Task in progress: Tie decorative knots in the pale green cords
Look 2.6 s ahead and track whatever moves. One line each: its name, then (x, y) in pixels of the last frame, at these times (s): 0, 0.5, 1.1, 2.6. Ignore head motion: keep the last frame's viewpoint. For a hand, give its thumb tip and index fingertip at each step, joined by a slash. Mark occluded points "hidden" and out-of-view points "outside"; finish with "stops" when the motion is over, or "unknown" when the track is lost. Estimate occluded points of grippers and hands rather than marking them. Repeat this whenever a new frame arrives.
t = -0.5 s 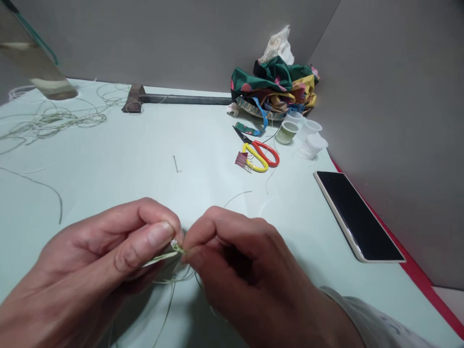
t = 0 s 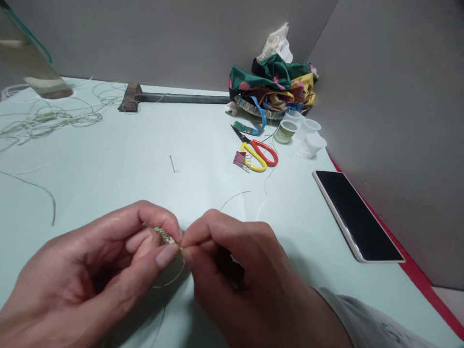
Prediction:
pale green knotted cord piece: (176, 246) (182, 242) (178, 226) (169, 165)
left hand: (187, 232)/(171, 247) (185, 231)/(181, 234) (194, 228)/(183, 243) (175, 165)/(162, 177)
right hand: (184, 262)/(187, 274) (188, 254)/(195, 271) (177, 221)/(187, 230) (171, 158)/(171, 164)

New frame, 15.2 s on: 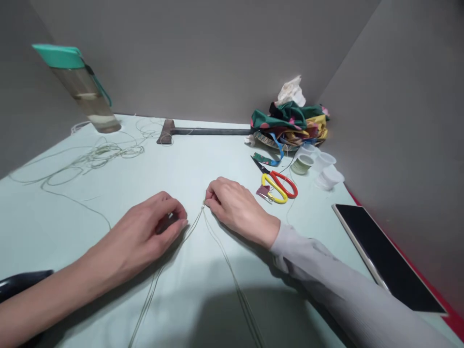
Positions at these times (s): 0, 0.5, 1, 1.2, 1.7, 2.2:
pale green knotted cord piece: (203, 207) (204, 202) (207, 206) (210, 231) (229, 255) (221, 266)
left hand: (188, 219)/(183, 227) (207, 202)/(199, 210) (217, 210)/(205, 224) (222, 244)/(204, 259) (215, 263)/(210, 283) (201, 272)/(196, 285)
right hand: (211, 198)/(208, 204) (194, 194)/(203, 198) (206, 195)/(202, 192) (209, 223)/(209, 230) (213, 272)/(236, 260) (209, 289)/(230, 269)

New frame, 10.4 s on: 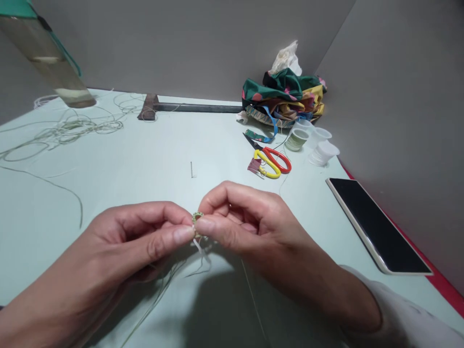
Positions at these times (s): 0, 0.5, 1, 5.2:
pale green knotted cord piece: (196, 230) (183, 182) (186, 168) (187, 188)
left hand: (189, 226)/(183, 244) (201, 186)/(186, 200) (193, 173)/(178, 183) (84, 346)/(145, 294)
right hand: (188, 231)/(202, 231) (186, 176)/(190, 185) (187, 162)/(191, 169) (229, 233)/(234, 229)

